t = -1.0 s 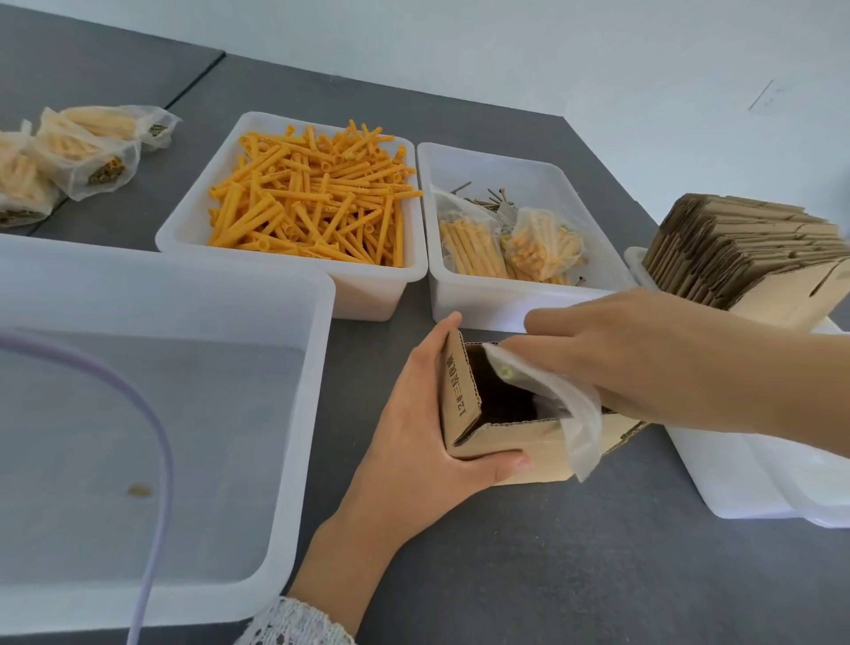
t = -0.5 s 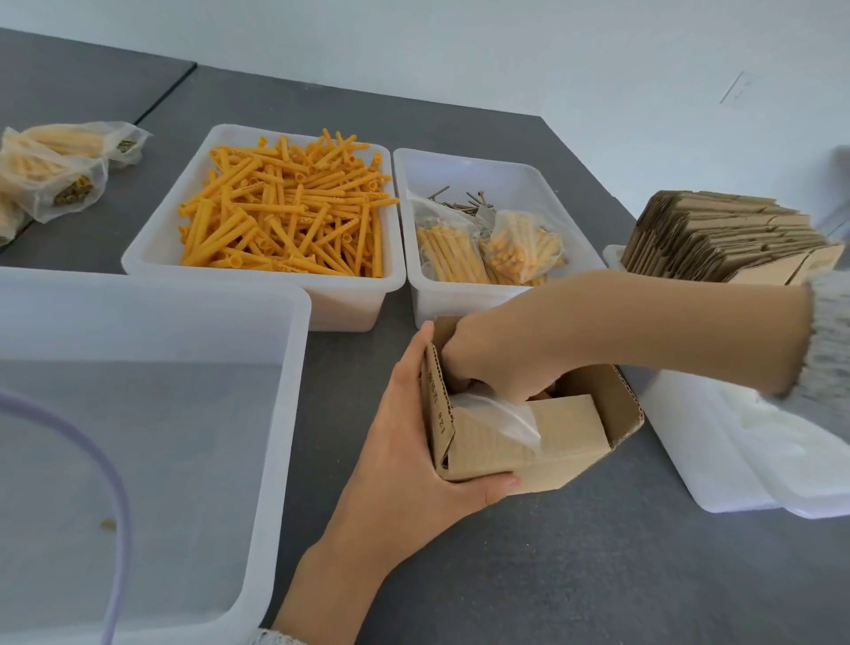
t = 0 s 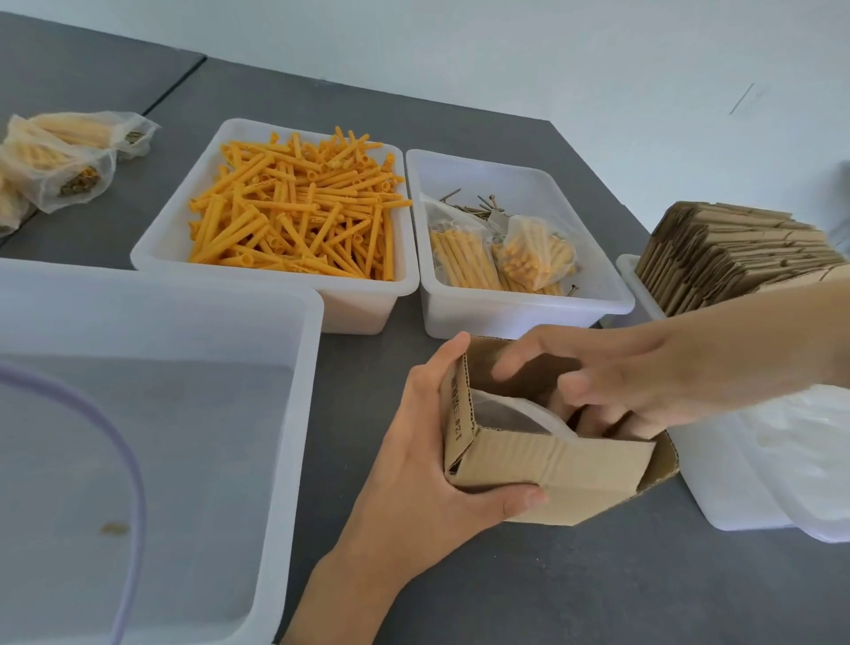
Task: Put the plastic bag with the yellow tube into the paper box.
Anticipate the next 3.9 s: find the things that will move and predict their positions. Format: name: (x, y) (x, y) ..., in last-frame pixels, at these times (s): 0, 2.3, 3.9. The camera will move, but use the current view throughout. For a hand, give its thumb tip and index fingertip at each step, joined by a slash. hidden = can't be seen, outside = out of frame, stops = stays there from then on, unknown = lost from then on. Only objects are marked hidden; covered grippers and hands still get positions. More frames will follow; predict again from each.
brown cardboard box: (551, 439) (553, 443) (623, 354)
plastic bag of yellow tubes: (521, 418) (522, 454) hidden
plastic bag of yellow tubes: (537, 253) (592, 327) (585, 339)
left hand: (546, 505)/(469, 338) (547, 504)/(466, 353) (548, 401)/(502, 337)
right hand: (544, 404)/(493, 392) (554, 291)/(537, 259) (804, 349)/(783, 286)

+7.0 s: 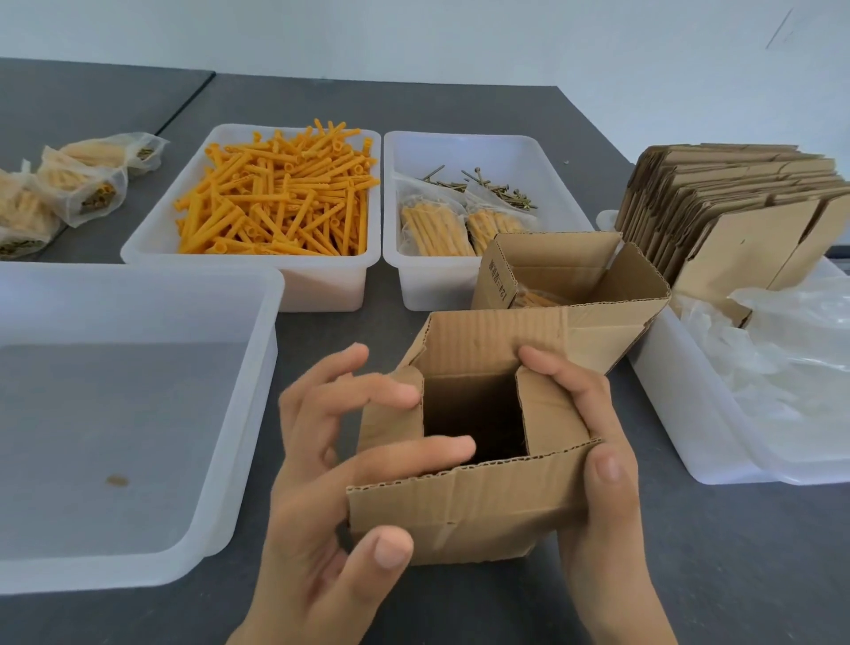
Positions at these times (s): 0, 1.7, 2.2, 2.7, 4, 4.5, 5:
brown cardboard box: (478, 439) hidden (500, 446) (453, 423) (428, 431) (451, 425) (471, 419)
plastic bag of yellow tubes: (433, 223) (433, 223) (433, 223) (433, 223) (427, 367) (433, 407) (437, 437)

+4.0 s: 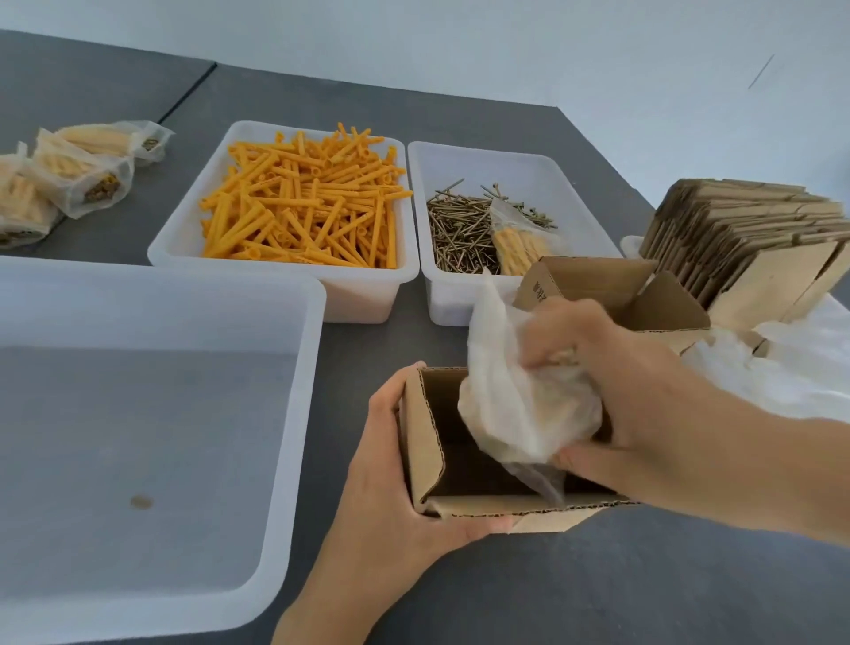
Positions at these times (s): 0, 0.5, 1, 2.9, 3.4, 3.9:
brown cardboard box: (498, 459) (514, 451) (528, 444) hidden hidden (509, 486)
plastic bag of yellow tubes: (525, 399) (512, 439) (503, 470) hidden hidden hidden
plastic bag of yellow tubes: (523, 243) (523, 243) (517, 246) hidden hidden (505, 491)

